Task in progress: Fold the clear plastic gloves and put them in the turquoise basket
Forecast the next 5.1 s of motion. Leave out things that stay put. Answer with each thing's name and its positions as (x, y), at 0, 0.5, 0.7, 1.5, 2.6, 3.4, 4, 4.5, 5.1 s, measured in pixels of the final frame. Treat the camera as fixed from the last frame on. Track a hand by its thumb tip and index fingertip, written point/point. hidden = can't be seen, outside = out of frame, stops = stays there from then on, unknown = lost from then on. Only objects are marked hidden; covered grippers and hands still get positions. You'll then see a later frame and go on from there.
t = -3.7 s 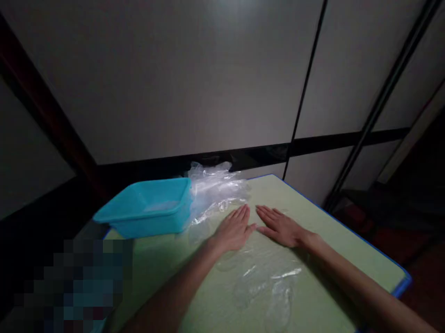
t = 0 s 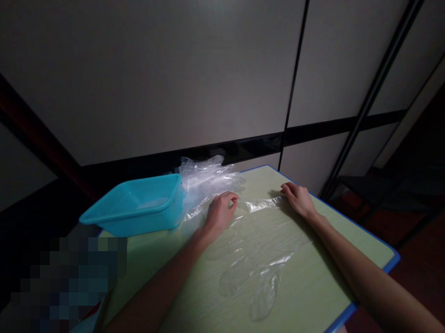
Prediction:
clear plastic glove: (257, 247) (264, 252) (263, 252) (260, 250) (261, 251) (260, 251) (253, 257) (239, 252) (246, 252)
left hand: (234, 204)/(241, 203) (247, 233)/(255, 227) (251, 234)/(255, 223) (254, 240)/(259, 232) (253, 239)/(258, 233) (235, 218)/(240, 212) (240, 228)/(244, 223) outside/(320, 299) (291, 320)/(302, 323)
right hand: (283, 186)/(280, 191) (281, 186)/(276, 193) (275, 191)/(271, 200) (262, 204)/(258, 208) (270, 199)/(269, 198) (275, 198)/(273, 202) (306, 292)/(280, 266) (273, 202)/(267, 208) (262, 216)/(253, 214)

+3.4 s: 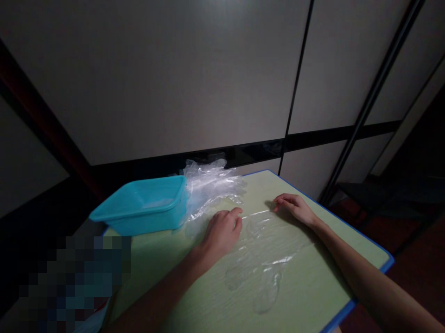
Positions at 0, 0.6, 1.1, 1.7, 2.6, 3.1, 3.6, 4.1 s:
clear plastic glove: (263, 250) (256, 254) (243, 250) (249, 250) (255, 254) (259, 256) (261, 259) (262, 260)
left hand: (238, 219)/(243, 213) (242, 229)/(246, 224) (311, 328)/(319, 296) (293, 315)/(303, 318) (282, 292)/(296, 279) (285, 300)/(297, 285) (287, 279)/(288, 252) (255, 239)/(257, 243)
right hand: (276, 201)/(274, 204) (307, 290)/(282, 265) (275, 204)/(269, 209) (264, 217)/(255, 215) (274, 201)/(266, 203) (272, 201)/(263, 211) stops

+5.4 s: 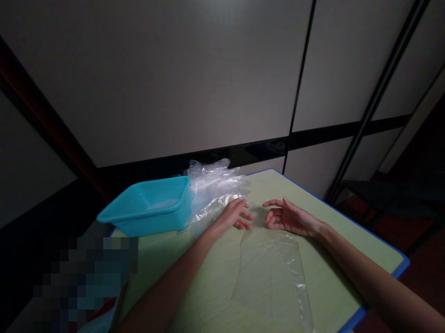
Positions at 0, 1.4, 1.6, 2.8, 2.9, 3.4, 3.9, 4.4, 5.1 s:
left hand: (247, 202)/(248, 209) (263, 218)/(262, 220) (257, 217)/(257, 222) (252, 218)/(252, 227) (252, 219)/(250, 229) (251, 216)/(251, 224) (256, 265)/(273, 258) (262, 226)/(265, 223) (245, 206)/(248, 203)
right hand: (281, 198)/(266, 206) (280, 195)/(268, 203) (281, 193)/(269, 202) (282, 194)/(269, 204) (282, 195)/(269, 205) (284, 194)/(279, 198) (279, 207)/(269, 204) (275, 211)/(263, 208) (265, 217)/(256, 202)

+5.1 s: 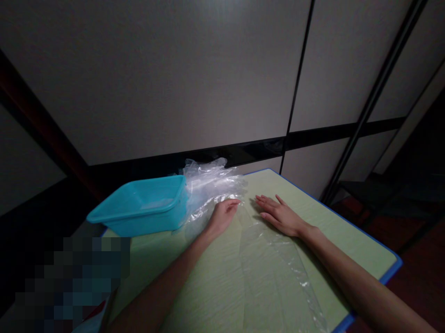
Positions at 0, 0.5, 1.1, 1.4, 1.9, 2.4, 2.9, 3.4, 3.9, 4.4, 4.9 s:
left hand: (241, 205)/(245, 203) (249, 230)/(254, 214) (250, 230)/(254, 214) (250, 231)/(253, 214) (243, 209)/(248, 202) (244, 209)/(249, 207) (259, 229)/(268, 225) (280, 263)/(288, 275) (279, 262)/(286, 273) stops
right hand: (261, 217)/(253, 202) (258, 224)/(252, 205) (259, 223)/(252, 204) (261, 222)/(254, 205) (287, 185)/(272, 196) (292, 182)/(282, 191) (300, 180)/(293, 194) (293, 183)/(289, 199) (290, 184)/(284, 201) (288, 186)/(286, 198) (289, 186)/(288, 201)

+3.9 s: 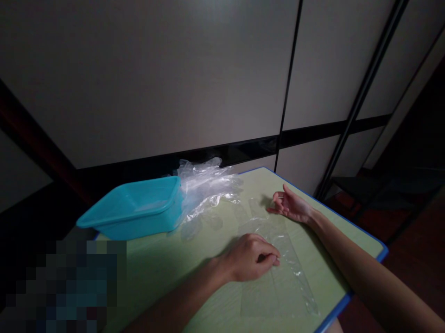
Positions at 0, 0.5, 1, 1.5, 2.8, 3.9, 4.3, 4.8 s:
left hand: (274, 258)/(282, 269) (274, 258)/(281, 268) (274, 258)/(282, 267) (274, 259)/(284, 268) (240, 208)/(256, 215) (243, 210)/(256, 218) stops
right hand: (284, 182)/(279, 199) (282, 184)/(280, 195) (283, 184)/(282, 199) (285, 179)/(280, 192) (304, 274)/(308, 282) (324, 309)/(333, 321) (321, 313)/(330, 328) (316, 298)/(298, 282)

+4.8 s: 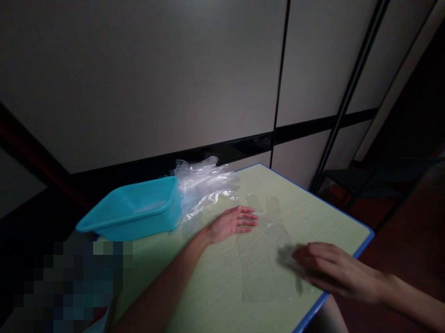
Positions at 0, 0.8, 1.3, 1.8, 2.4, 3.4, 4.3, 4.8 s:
clear plastic glove: (263, 242) (264, 241) (265, 241) (262, 218) (260, 215) (254, 215) stops
left hand: (241, 207)/(254, 212) (242, 208)/(254, 213) (241, 206)/(254, 213) (238, 201)/(254, 212) (246, 215)/(249, 212) (245, 213)/(253, 212) (238, 203)/(233, 192) (242, 210)/(242, 200)
right hand: (310, 279)/(294, 267) (290, 244)/(269, 239) (291, 250)/(271, 241) (275, 213)/(275, 224) (276, 212)/(275, 200) (272, 214)/(273, 192) (272, 202)/(276, 185) (272, 206)/(268, 195)

